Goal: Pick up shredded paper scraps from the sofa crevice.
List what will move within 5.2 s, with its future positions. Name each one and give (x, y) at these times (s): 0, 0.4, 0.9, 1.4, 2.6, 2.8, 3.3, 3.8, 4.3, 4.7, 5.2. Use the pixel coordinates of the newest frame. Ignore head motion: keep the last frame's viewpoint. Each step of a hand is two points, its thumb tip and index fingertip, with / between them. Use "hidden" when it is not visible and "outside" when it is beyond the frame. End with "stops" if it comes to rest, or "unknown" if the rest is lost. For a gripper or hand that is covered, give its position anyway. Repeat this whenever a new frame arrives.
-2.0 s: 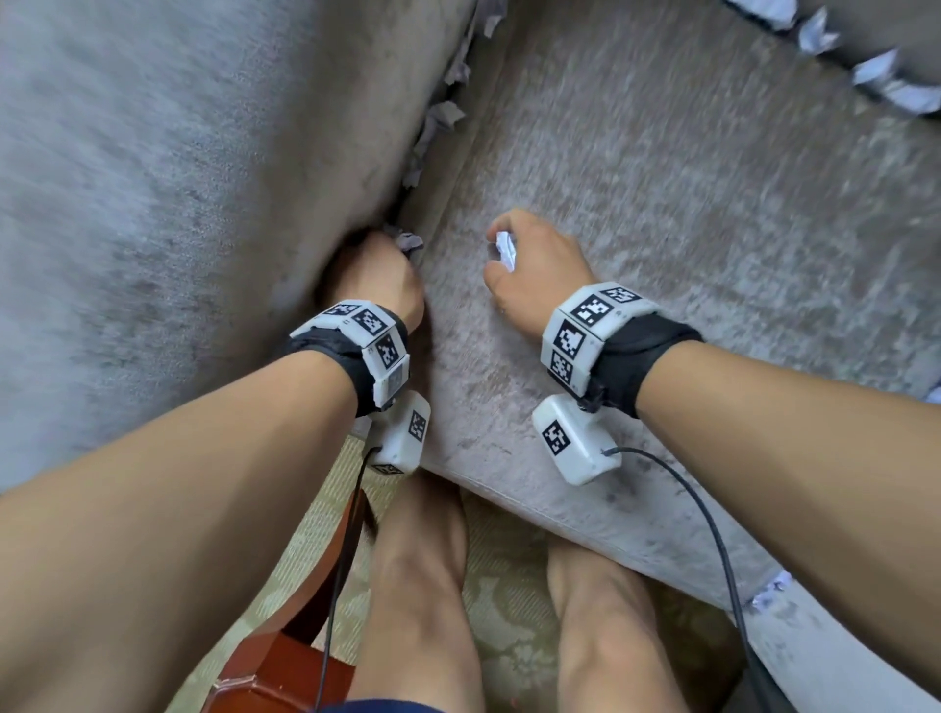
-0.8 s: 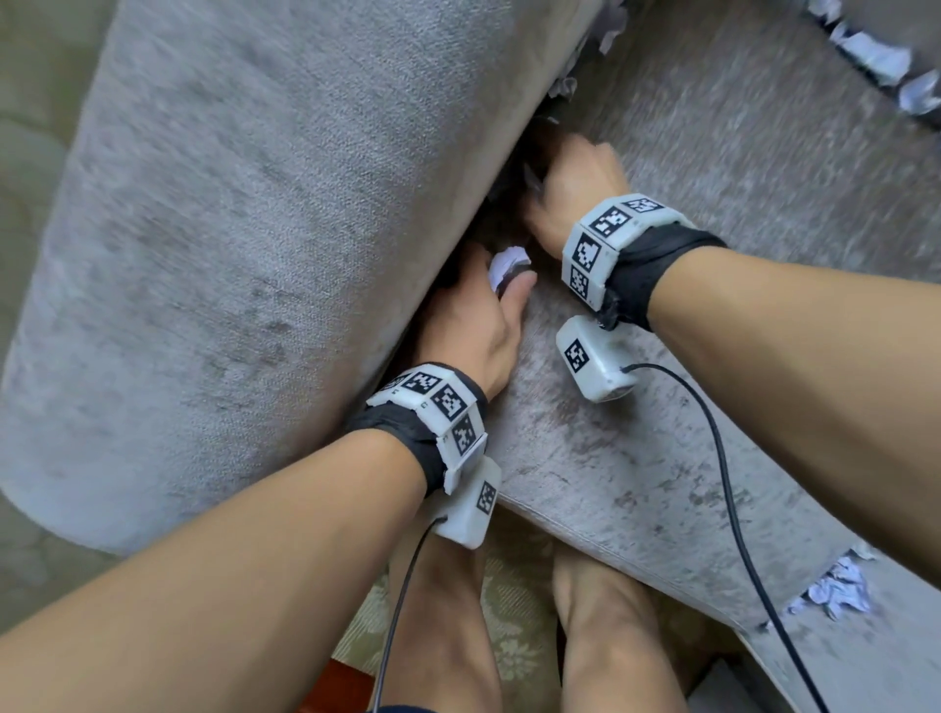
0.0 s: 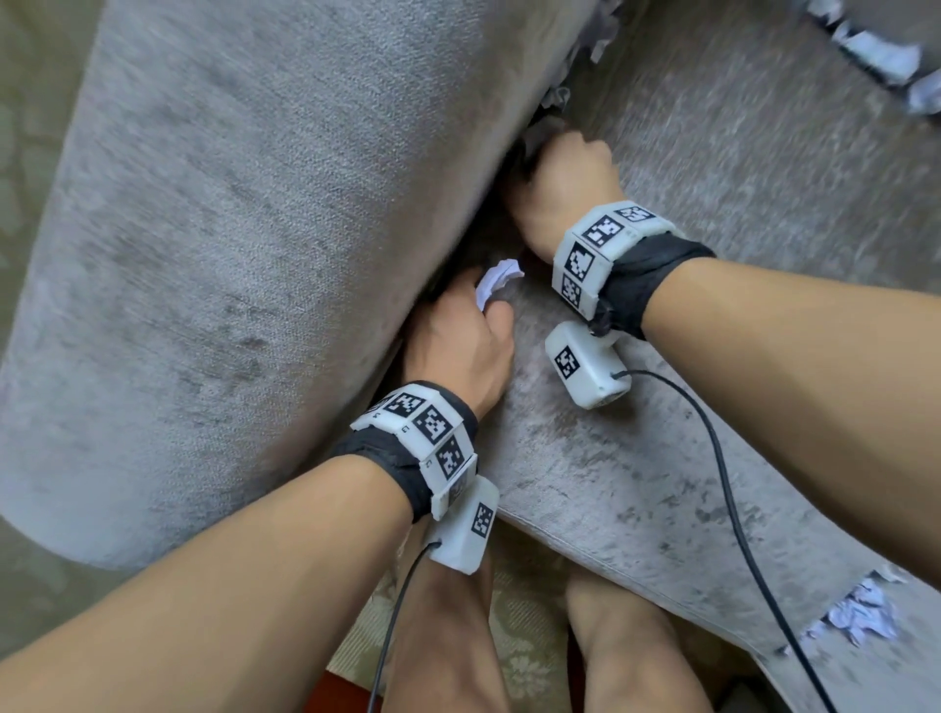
bunch of white paper scraps: (498, 279) (543, 238) (606, 124) (595, 100) (595, 161) (600, 150) (671, 113) (795, 109) (799, 26) (812, 3) (785, 37)
bunch of white and beige paper scraps: (538, 138) (677, 188) (724, 205) (728, 188) outside outside outside (876, 146) (902, 134) (911, 114) (841, 54)
left hand: (499, 299)/(503, 291) (545, 250)/(532, 260) (586, 142)/(594, 141) (577, 117)/(584, 97) (577, 181)/(571, 115) (578, 171)/(577, 105) (678, 99)/(641, 113) (786, 117)/(796, 53) (796, 20)/outside outside (764, 43)/(751, 23)
right hand: (519, 167)/(532, 162) (648, 229)/(684, 260) (722, 206)/(733, 233) (743, 189)/(728, 190) outside outside (763, 27)/(763, 72) (881, 150)/(903, 168) (897, 111)/(898, 162) (910, 88)/(903, 141) (869, 41)/(854, 15)

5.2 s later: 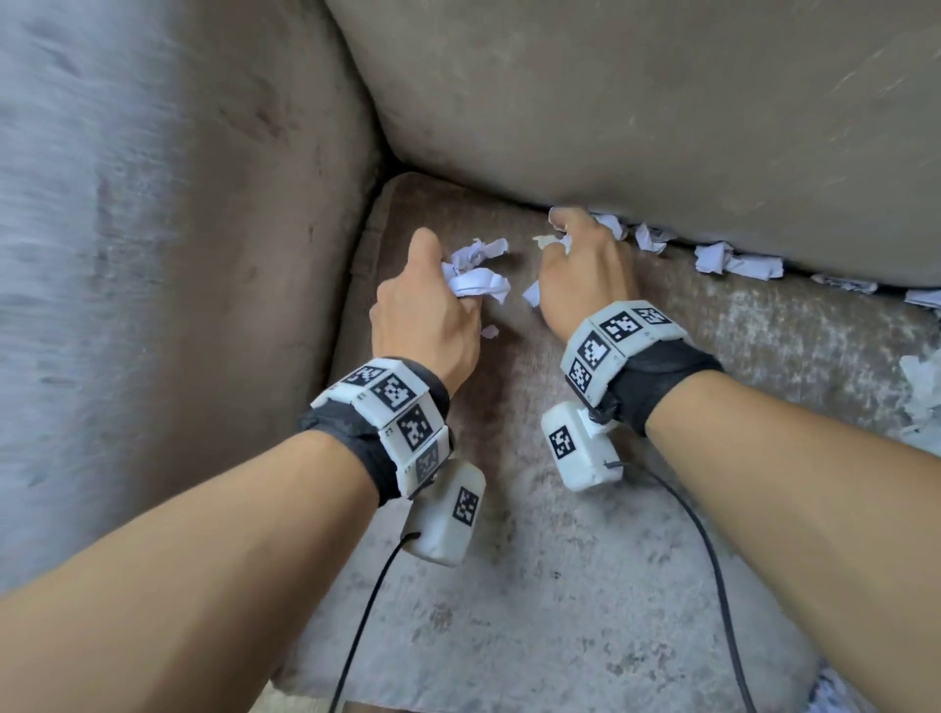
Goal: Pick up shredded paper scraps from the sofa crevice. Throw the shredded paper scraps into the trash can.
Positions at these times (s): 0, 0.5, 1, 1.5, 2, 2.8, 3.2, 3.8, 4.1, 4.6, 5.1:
bunch of white paper scraps: (476, 275) (465, 305) (524, 350) (841, 703) hidden hidden outside outside outside outside outside
bunch of white and beige paper scraps: (551, 247) (561, 228) (594, 374) outside hidden hidden outside outside outside outside hidden
left hand: (463, 282)/(442, 276) (452, 317)/(437, 308) (515, 362)/(519, 311) (847, 706)/(837, 663) unknown
right hand: (562, 240)/(551, 212) (574, 234)/(571, 228) (599, 364)/(588, 360) outside unknown

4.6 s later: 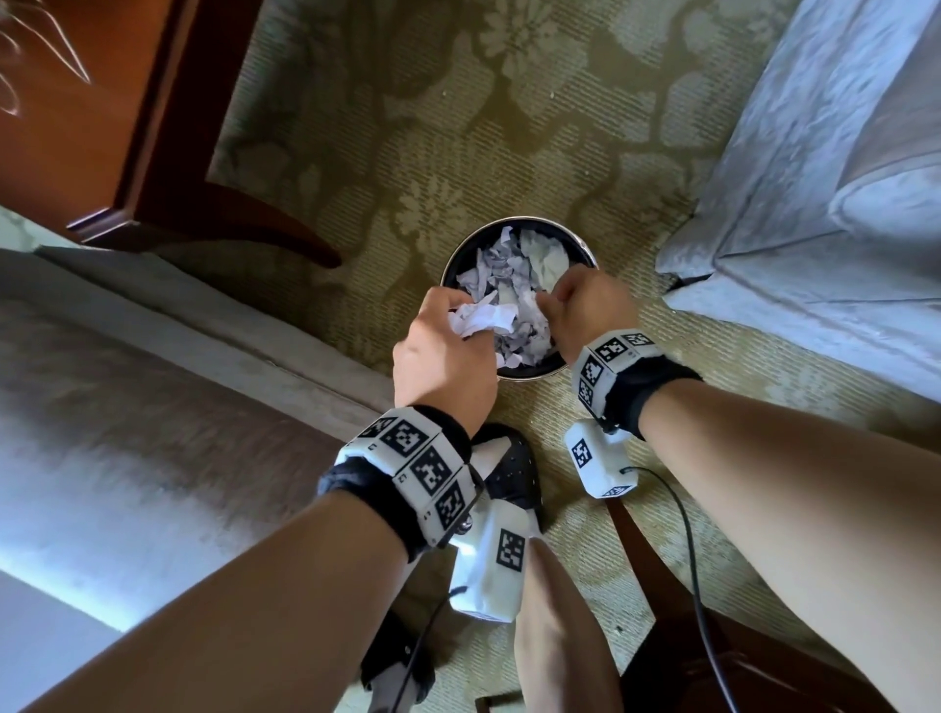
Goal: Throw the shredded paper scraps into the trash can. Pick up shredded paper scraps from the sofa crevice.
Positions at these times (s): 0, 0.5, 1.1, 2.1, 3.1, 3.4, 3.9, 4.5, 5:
bunch of white paper scraps: (484, 318) (496, 317) (497, 299) (528, 298) hidden hidden hidden hidden hidden
left hand: (474, 319)/(476, 295) (487, 322)/(489, 296) (492, 304)/(488, 281) (546, 306)/(507, 262) (67, 336)/(53, 291) outside outside outside outside
right hand: (539, 290)/(559, 293) (573, 321)/(543, 296) (536, 315)/(543, 298) (579, 315)/(583, 302) (233, 338)/(216, 328) outside outside outside outside

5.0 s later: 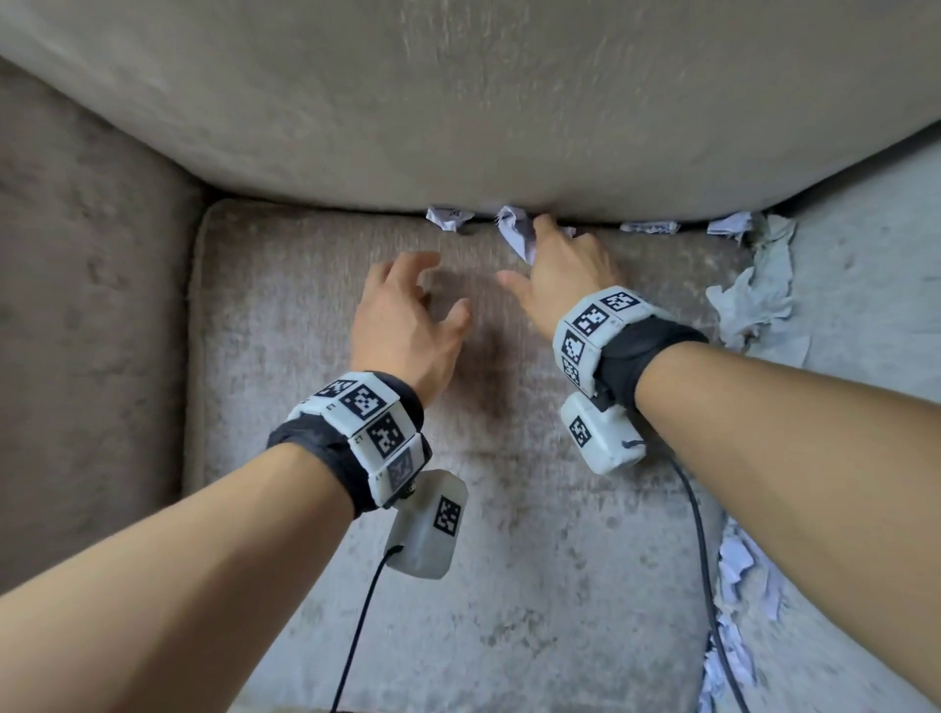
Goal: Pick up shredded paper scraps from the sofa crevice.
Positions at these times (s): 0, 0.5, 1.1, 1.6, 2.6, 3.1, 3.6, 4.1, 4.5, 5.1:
bunch of lavender-white paper scraps: (518, 232) (587, 258) (637, 283) (593, 278) (472, 211) (517, 234) (719, 298) (724, 321) (715, 323) (734, 290)
left hand: (464, 294)/(441, 258) (484, 274)/(461, 222) (465, 248)/(449, 272) (410, 269)/(427, 261) (305, 321)/(324, 330) (362, 297)/(384, 303) (638, 258)/(636, 227) (669, 253)/(667, 221) (671, 252)/(657, 229) (682, 256)/(646, 264)
right hand: (503, 270)/(535, 247) (586, 276)/(617, 318) (654, 287)/(674, 302) (596, 297)/(596, 301) (435, 205)/(465, 223) (499, 237)/(526, 269) (719, 289)/(721, 317) (732, 308)/(723, 314) (715, 312)/(718, 319) (741, 273)/(745, 269)

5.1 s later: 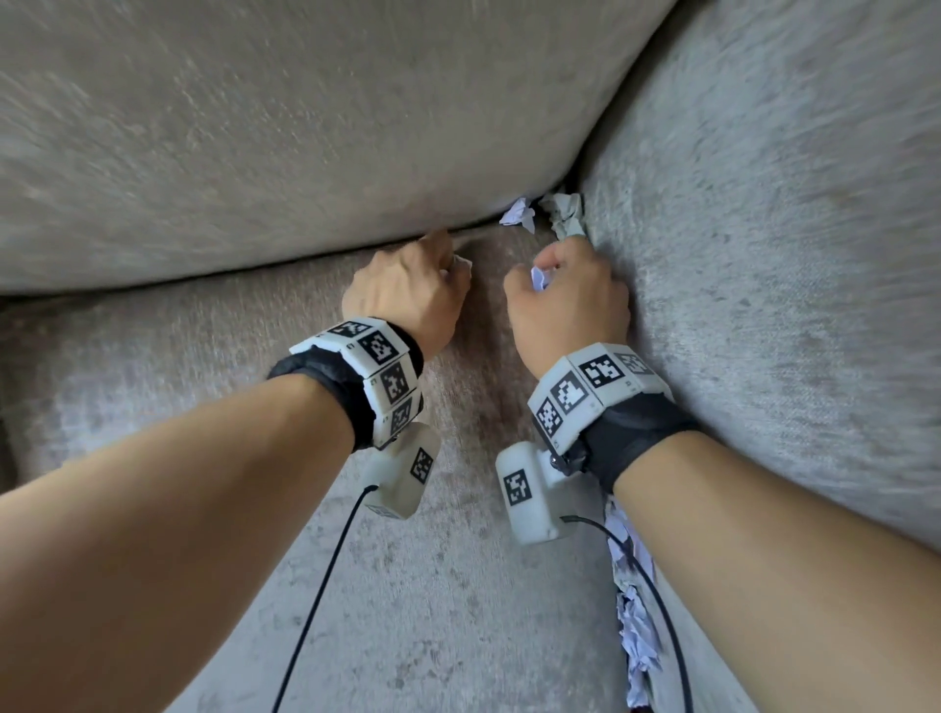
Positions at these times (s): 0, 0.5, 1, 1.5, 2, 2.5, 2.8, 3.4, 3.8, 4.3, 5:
bunch of lavender-white paper scraps: (540, 276) (513, 218) (519, 231) (590, 324) (588, 341) (593, 347) (584, 342) (477, 357) (590, 410) (615, 500) (592, 469)
bunch of off-white tissue scraps: (565, 215) (565, 215) (565, 215) (565, 215) (568, 285) (529, 300) (470, 338) (370, 371) (471, 395) (591, 345) (536, 376)
left hand: (470, 258)/(446, 271) (417, 332)/(426, 294) (390, 347)/(392, 357) (535, 257)/(549, 233) (581, 241)/(578, 224) (504, 256)/(497, 252) (431, 301)/(447, 267) (371, 353)/(359, 351) (477, 361)/(477, 356) (637, 366)/(592, 314) (534, 340)/(504, 381)
right hand: (522, 263)/(531, 257) (490, 217)/(508, 225) (513, 238)/(520, 274) (574, 319)/(573, 285) (570, 336)/(597, 280) (577, 348)/(596, 288) (564, 337)/(569, 291) (453, 359)/(479, 357) (577, 396)/(602, 442) (608, 477)/(626, 505) (587, 453)/(603, 445)

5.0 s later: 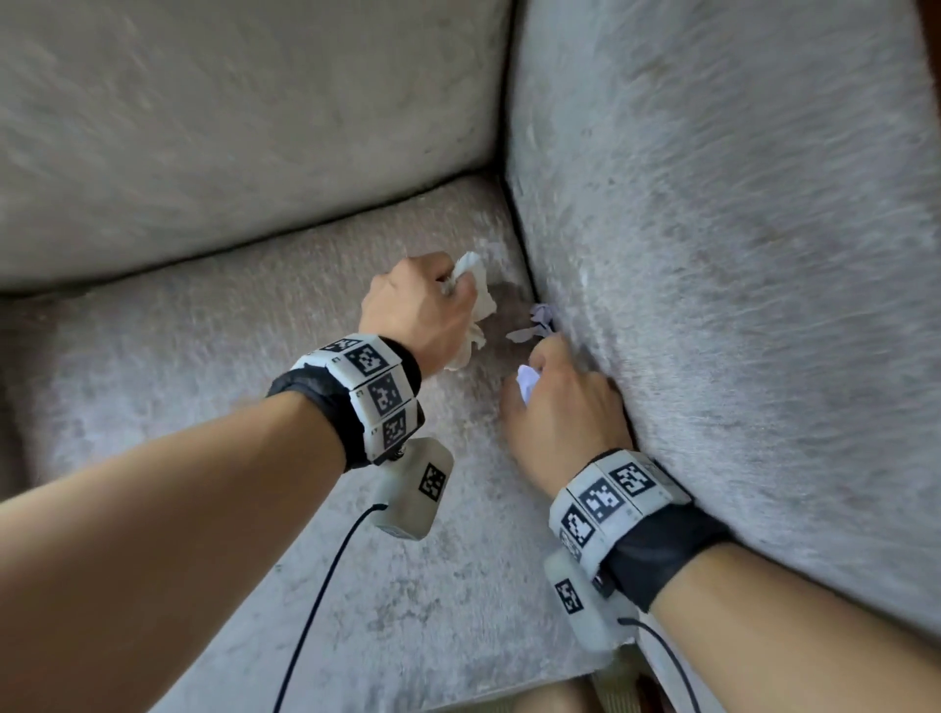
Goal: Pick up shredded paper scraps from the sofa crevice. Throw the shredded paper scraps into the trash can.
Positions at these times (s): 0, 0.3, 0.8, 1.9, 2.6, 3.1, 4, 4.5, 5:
bunch of lavender-white paper scraps: (528, 381) (514, 342) (515, 338) outside outside outside outside outside outside
bunch of off-white tissue scraps: (469, 301) (439, 350) (415, 384) (666, 500) outside outside outside outside outside
left hand: (464, 269)/(438, 305) (427, 318)/(426, 323) (406, 352)/(406, 362) (685, 472)/(669, 484) outside outside outside outside outside
right hand: (519, 364)/(537, 360) (515, 346)/(535, 313) (525, 336)/(527, 352) (848, 519)/outside outside outside outside outside outside

